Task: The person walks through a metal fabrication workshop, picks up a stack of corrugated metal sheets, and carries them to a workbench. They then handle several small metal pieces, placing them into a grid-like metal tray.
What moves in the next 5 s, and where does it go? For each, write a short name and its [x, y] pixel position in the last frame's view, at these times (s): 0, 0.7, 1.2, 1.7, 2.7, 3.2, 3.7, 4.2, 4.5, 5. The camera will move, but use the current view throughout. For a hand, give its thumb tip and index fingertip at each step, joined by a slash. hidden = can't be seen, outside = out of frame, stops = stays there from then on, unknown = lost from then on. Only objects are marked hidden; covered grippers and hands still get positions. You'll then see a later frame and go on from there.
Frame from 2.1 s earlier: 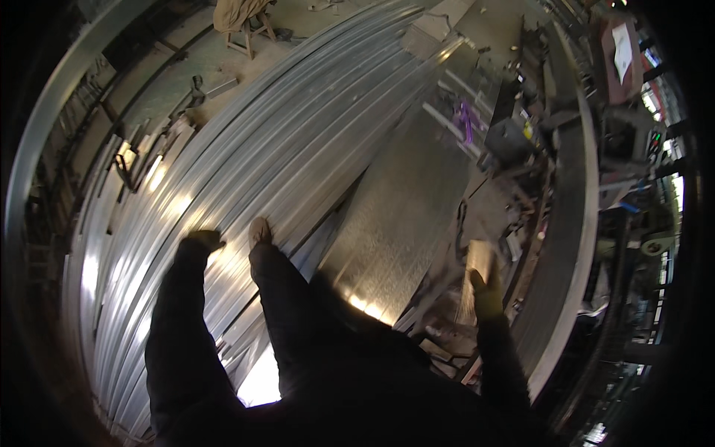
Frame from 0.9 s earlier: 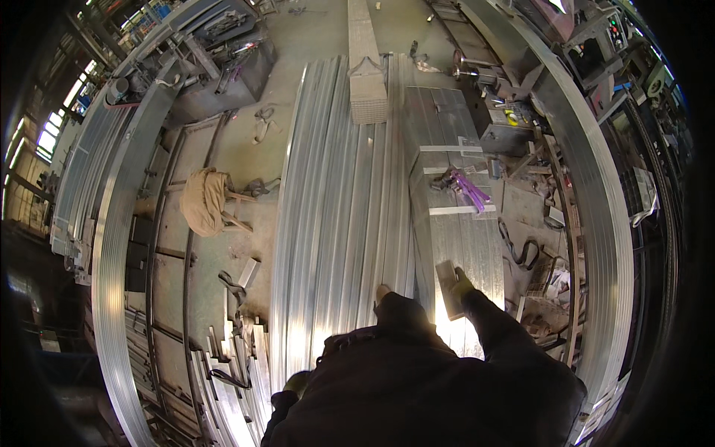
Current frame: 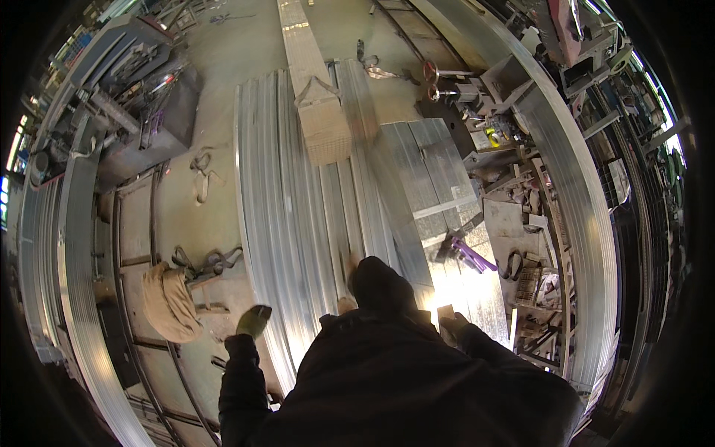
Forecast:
short rectangular metal tube piece: [448, 324] [390, 154] [402, 167] [399, 126] [419, 50] outside outside outside outside outside
left hand: [271, 312]/[269, 311] [260, 269]/[261, 274] [230, 159]/[226, 165] [264, 119]/[266, 124] [328, 34]/[325, 39] outside outside outside outside outside
right hand: [439, 321]/[449, 317] [382, 145]/[393, 143] [390, 154]/[404, 168] [391, 115]/[404, 129] [416, 42]/[427, 54] outside outside outside outside outside

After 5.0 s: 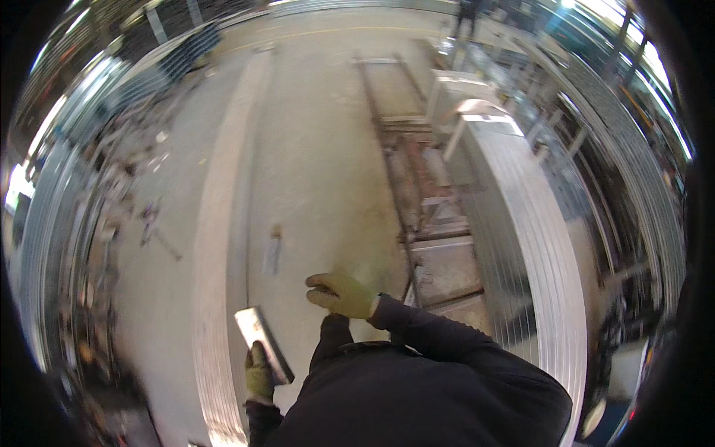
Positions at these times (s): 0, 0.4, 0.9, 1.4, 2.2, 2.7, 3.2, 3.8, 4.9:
short rectangular metal tube piece: [264, 345] [275, 206] [318, 125] [418, 72] [464, 77] [473, 86] [477, 104] [507, 100] [415, 70]
left hand: [259, 344]/[263, 341] [270, 200]/[274, 210] [319, 116]/[318, 128] [403, 79]/[411, 71] [360, 94]/[362, 98] [350, 101]/[350, 106] [345, 103]/[344, 109] [345, 105]/[344, 111] [410, 66]/[415, 79]
right hand: [315, 296]/[314, 283] [381, 187]/[385, 185] [411, 109]/[417, 111] [411, 70]/[424, 79] [467, 71]/[480, 69] [474, 79]/[489, 81] [482, 97]/[500, 98] [497, 100]/[513, 100] [407, 74]/[420, 68]

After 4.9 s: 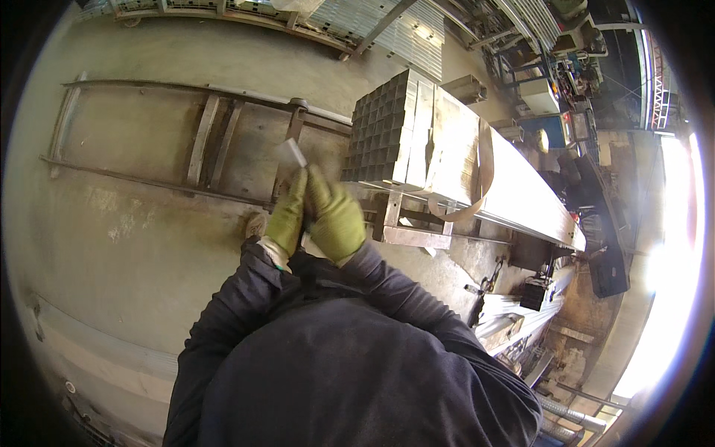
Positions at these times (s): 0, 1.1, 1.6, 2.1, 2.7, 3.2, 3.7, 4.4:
short rectangular metal tube piece: [297, 170] [319, 173] [334, 146] [349, 124] [339, 124] [332, 168] [329, 170] [337, 177]
left hand: [295, 184]/[305, 175] [312, 166]/[316, 158] [333, 129]/[328, 123] [358, 100]/[347, 105] [343, 102]/[332, 109] [329, 154]/[321, 151] [324, 160]/[315, 157] [330, 164]/[324, 160]
right hand: [313, 202]/[319, 163] [449, 156]/[449, 153] [447, 155]/[446, 152] [447, 159]/[447, 153] [445, 161]/[447, 154] [452, 161]/[449, 156] [455, 163]/[452, 157] [458, 165]/[455, 157]

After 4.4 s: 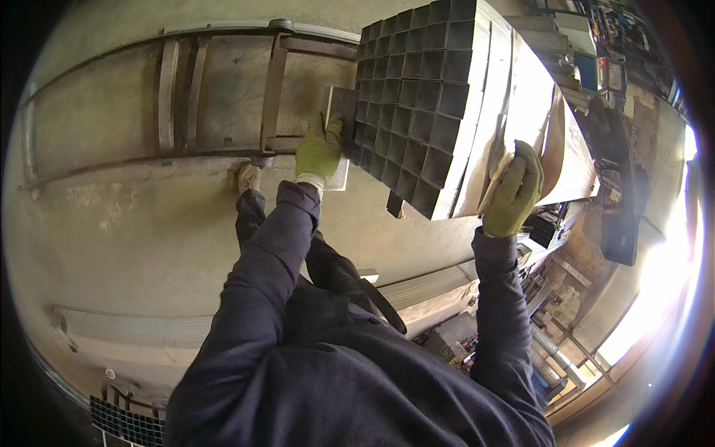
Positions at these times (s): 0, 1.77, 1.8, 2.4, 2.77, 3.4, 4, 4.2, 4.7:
short rectangular metal tube piece: [338, 137] [331, 62] [317, 59] [348, 77] [341, 137] [345, 132] [345, 137] [321, 114] [357, 62]
left hand: [327, 123]/[318, 111] [339, 43]/[327, 42] [334, 38]/[324, 39] [343, 61]/[328, 56] [335, 120]/[321, 117] [339, 118]/[327, 107] [340, 123]/[323, 112] [319, 94]/[309, 85] [342, 40]/[330, 40]

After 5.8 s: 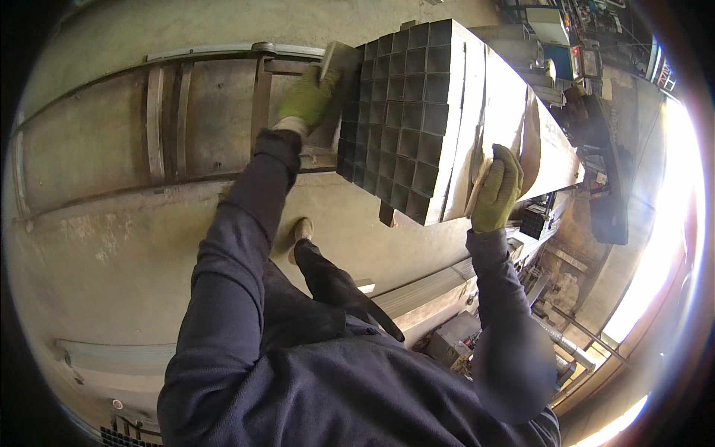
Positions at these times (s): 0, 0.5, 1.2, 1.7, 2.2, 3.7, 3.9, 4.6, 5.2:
short rectangular metal tube piece: [333, 95] [338, 155] [335, 190] [320, 160] [309, 87] [344, 154] [352, 160] [375, 102] [370, 151]
left hand: [333, 81]/[317, 71] [325, 134]/[313, 129] [324, 179]/[310, 172] [319, 141]/[304, 134] [318, 63]/[304, 69] [348, 133]/[327, 126] [356, 143]/[330, 131] [391, 76]/[358, 74] [381, 130]/[352, 126]

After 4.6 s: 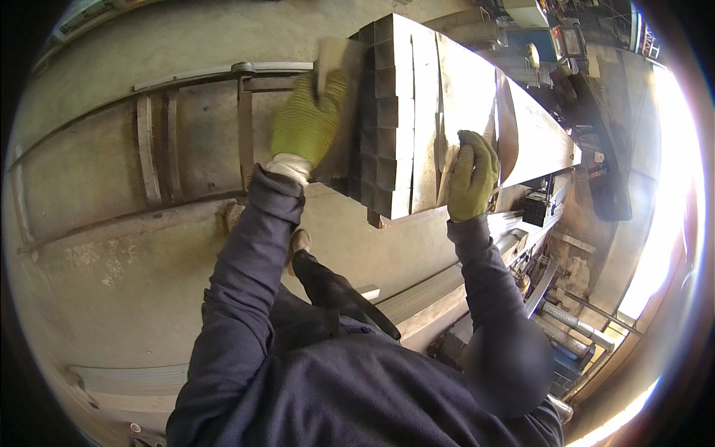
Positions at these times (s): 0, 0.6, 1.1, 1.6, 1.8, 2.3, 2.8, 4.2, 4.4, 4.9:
short rectangular metal tube piece: [336, 107] [337, 154] [327, 185] [325, 185] [329, 182] [322, 174] [301, 152] [300, 179] [262, 227] [166, 314]
left hand: [345, 80]/[319, 83] [343, 133]/[320, 133] [335, 172]/[317, 161] [330, 169]/[313, 164] [330, 165]/[310, 156] [314, 152]/[301, 147] [293, 133]/[280, 129] [300, 161]/[289, 154] [259, 206]/[249, 205] [159, 314]/[152, 307]
right hand: [470, 150]/[465, 136] [469, 150]/[464, 137] [470, 149]/[463, 137] [469, 148]/[463, 137] [470, 149]/[464, 137] [472, 148]/[465, 135] [471, 150]/[464, 137] [464, 146]/[460, 134] [456, 138]/[456, 125] [440, 126]/[444, 107]

